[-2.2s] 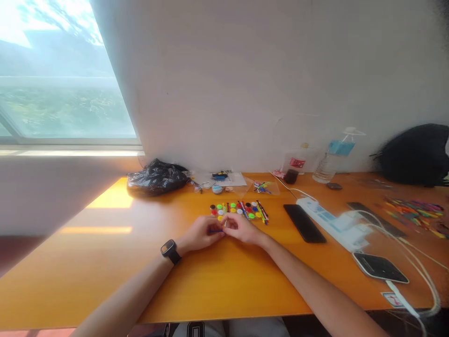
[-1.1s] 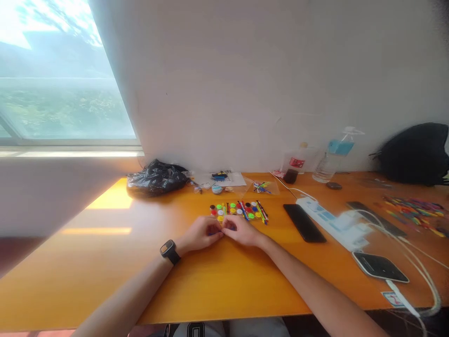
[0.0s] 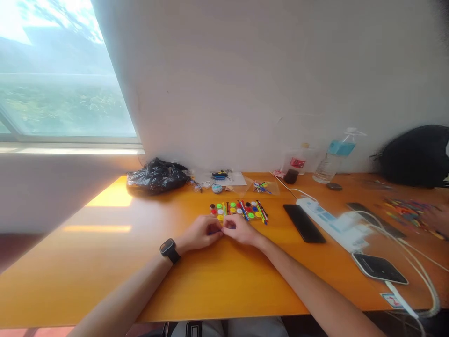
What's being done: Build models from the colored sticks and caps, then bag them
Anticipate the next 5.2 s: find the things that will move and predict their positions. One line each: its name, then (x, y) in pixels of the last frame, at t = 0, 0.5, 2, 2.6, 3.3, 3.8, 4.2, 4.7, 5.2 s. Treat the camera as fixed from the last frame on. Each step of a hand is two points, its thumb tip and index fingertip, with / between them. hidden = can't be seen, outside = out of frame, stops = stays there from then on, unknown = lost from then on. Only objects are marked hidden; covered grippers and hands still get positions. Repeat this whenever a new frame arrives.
blue cap: hidden hidden (220, 232) (221, 243) stops
left hand: (221, 234)/(221, 234) (221, 234)/(220, 234) (224, 238)/(223, 233) (225, 236)/(222, 239) (222, 221)/(219, 218) (220, 217)/(218, 216) stops
right hand: (224, 231)/(227, 231) (224, 230)/(227, 232) (224, 235)/(227, 236) (228, 237)/(230, 239) (226, 221)/(227, 224) (226, 221)/(228, 224) (223, 218)/(224, 217) stops

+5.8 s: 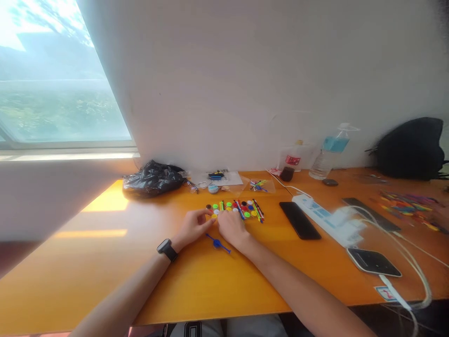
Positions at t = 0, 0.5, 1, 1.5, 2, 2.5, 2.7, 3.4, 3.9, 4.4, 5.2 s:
blue stick: (218, 243) (218, 243) (218, 243) (218, 243) (218, 243) (218, 243) (218, 243) (218, 243) (218, 243) (213, 236) (223, 244)
yellow cap: (213, 216) (211, 212) (207, 209) (209, 210) (209, 214) (209, 214) (208, 214) (206, 209) (202, 207) (204, 214) (207, 234)
yellow stick: (220, 206) (220, 205) (216, 202) (214, 211) (212, 214) (210, 214) (206, 216) (206, 209) (201, 202) (204, 215) (205, 241)
left hand: (215, 218)/(215, 216) (214, 214)/(212, 214) (209, 212)/(208, 206) (213, 214)/(211, 208) (215, 217)/(212, 215) (210, 216)/(208, 218) (208, 215)/(206, 213) (205, 210)/(204, 208) (201, 206)/(200, 207) (203, 221)/(209, 207) (212, 226)/(218, 228)
right hand: (222, 217)/(221, 220) (223, 215)/(223, 218) (219, 207)/(224, 210) (215, 212)/(213, 214) (216, 213)/(214, 215) (215, 213)/(213, 215) (217, 210)/(214, 211) (222, 201)/(226, 223) (210, 251)/(223, 242) (217, 242)/(222, 238) (220, 229)/(224, 231)

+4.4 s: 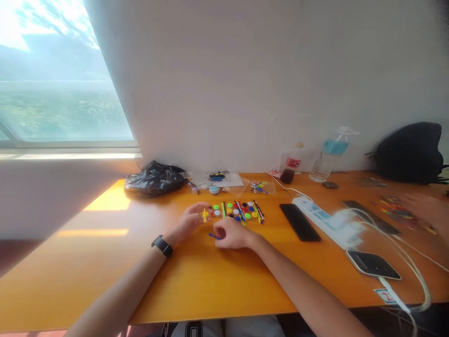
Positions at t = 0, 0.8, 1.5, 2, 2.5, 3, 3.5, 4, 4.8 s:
blue stick: (213, 236) (221, 245) stops
yellow cap: (205, 214) (207, 234) (210, 240) stops
yellow stick: (205, 215) (206, 241) (216, 241) stops
white cap: (217, 213) (217, 213) (217, 213) (215, 217) (214, 220) (214, 222) (213, 223) (212, 221) (210, 220)
white stick: (222, 210) (222, 210) (222, 210) (222, 210) (219, 216) (219, 218) (219, 225) (217, 204) (215, 233)
left hand: (203, 221)/(209, 208) (212, 226)/(219, 228) (214, 222)/(219, 215) (216, 225)/(223, 218) (214, 224)/(219, 222) (217, 225)/(218, 225) (215, 224)/(217, 224) (214, 222)/(215, 220) (215, 223)/(214, 220)
right hand: (218, 243)/(223, 239) (221, 230)/(224, 231) (223, 226)/(225, 223) (221, 224)/(226, 226) (221, 222)/(222, 222) (222, 219)/(223, 222) (222, 219)/(222, 222) (220, 206)/(221, 210) (221, 225)/(219, 229)

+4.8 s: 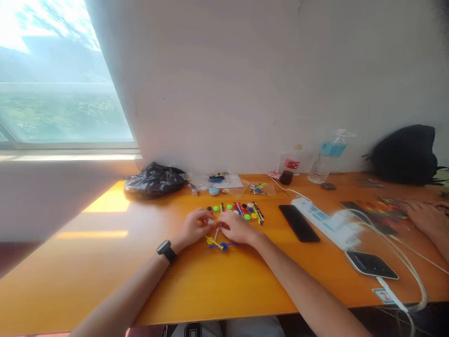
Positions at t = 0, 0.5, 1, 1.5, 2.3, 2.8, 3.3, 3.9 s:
yellow cap: (210, 241) (205, 239) (203, 234) (204, 231) hidden hidden hidden hidden
yellow stick: (215, 243) (210, 243) (202, 241) (202, 237) (199, 241) stops
white stick: (216, 234) (213, 235) (211, 234) (210, 230) (208, 235) stops

